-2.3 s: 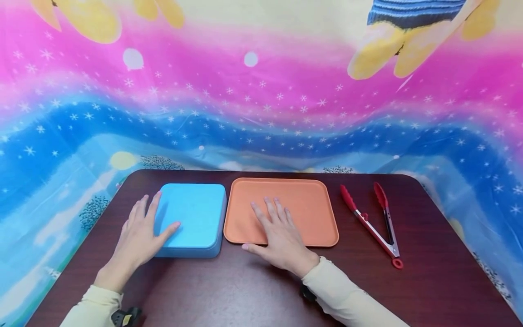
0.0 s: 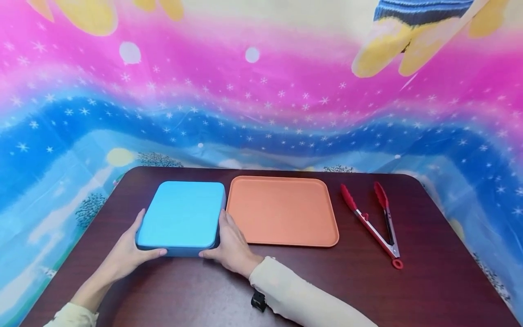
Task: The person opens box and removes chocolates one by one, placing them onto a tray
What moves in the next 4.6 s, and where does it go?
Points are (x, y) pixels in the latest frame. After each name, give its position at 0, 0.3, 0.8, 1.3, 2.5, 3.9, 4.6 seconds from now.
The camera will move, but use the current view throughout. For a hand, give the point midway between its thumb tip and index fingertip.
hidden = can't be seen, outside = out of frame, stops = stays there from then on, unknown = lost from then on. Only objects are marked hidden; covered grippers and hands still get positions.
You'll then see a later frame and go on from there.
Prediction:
blue box lid: (183, 213) (182, 213) (182, 212) (181, 209) (181, 195) (175, 231) (164, 248)
left hand: (154, 227) (156, 228) (157, 228) (158, 224) (147, 202) (138, 225) (128, 238)
right hand: (213, 228) (212, 228) (211, 224) (210, 220) (218, 211) (219, 232) (210, 249)

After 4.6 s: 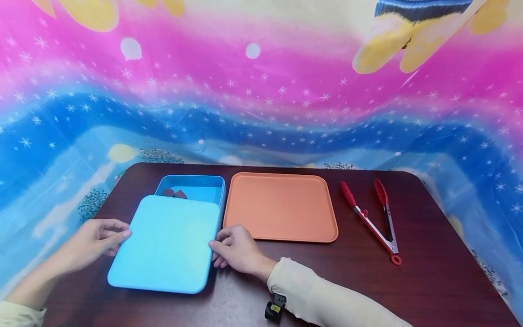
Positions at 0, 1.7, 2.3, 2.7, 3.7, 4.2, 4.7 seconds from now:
blue box lid: (166, 243) (133, 286) (120, 285) (116, 289) (127, 288) stops
left hand: (131, 232) (93, 279) unknown
right hand: (211, 244) (181, 292) (170, 291) (165, 291) (233, 269) (265, 258) (315, 229)

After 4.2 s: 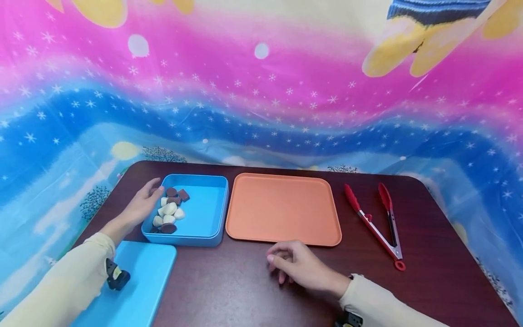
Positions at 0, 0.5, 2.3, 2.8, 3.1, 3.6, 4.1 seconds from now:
red and steel tongs: (380, 224) (380, 224) (381, 220) (382, 210) (377, 205) (346, 213) (318, 219)
right hand: (268, 260) (319, 232) (386, 228) (388, 219) (382, 215) (354, 223) (328, 225)

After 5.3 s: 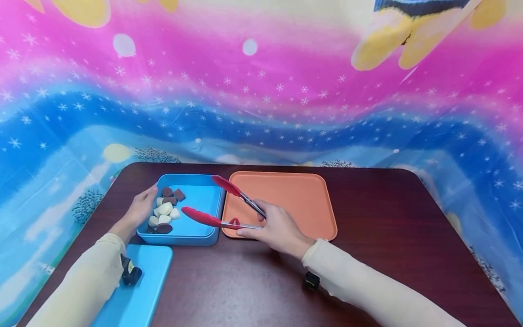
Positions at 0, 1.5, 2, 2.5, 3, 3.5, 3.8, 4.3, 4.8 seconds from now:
red and steel tongs: (235, 212) (209, 210) (207, 212) (206, 208) (222, 209) (238, 201) (249, 196) (265, 190) (272, 190)
white heart-shaped chocolate: (166, 208) (166, 208) (166, 208) (171, 206) (181, 202) (199, 190) (212, 184) (230, 177) (240, 176)
right hand: (244, 217) (215, 213) (215, 222) (213, 214) (229, 217) (246, 209) (258, 202) (272, 196) (278, 196)

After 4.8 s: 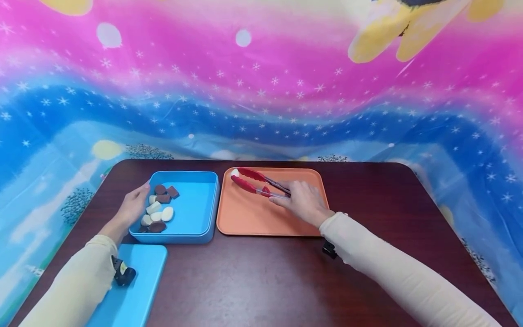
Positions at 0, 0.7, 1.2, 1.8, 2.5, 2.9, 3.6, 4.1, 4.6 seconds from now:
red and steel tongs: (267, 186) (265, 187) (267, 186) (249, 193) (219, 200) (214, 203) (209, 208) (198, 219) (192, 222)
right hand: (273, 193) (271, 193) (272, 191) (253, 198) (229, 205) (223, 206) (217, 211) (205, 219) (203, 223)

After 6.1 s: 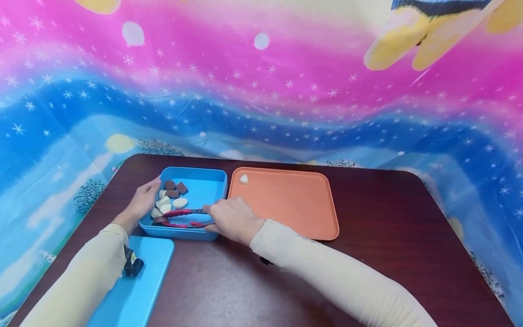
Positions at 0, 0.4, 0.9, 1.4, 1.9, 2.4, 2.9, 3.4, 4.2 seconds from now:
red and steel tongs: (199, 218) (207, 214) (224, 213) (240, 212) (260, 209) (279, 199) (289, 193) (290, 191) (295, 189)
dark oval chocolate: (161, 220) (166, 209) (181, 203) (198, 199) (219, 193) (243, 184) (256, 179) (260, 178) (259, 182)
right hand: (206, 224) (216, 220) (233, 219) (252, 218) (272, 216) (291, 207) (299, 200) (304, 195) (303, 195)

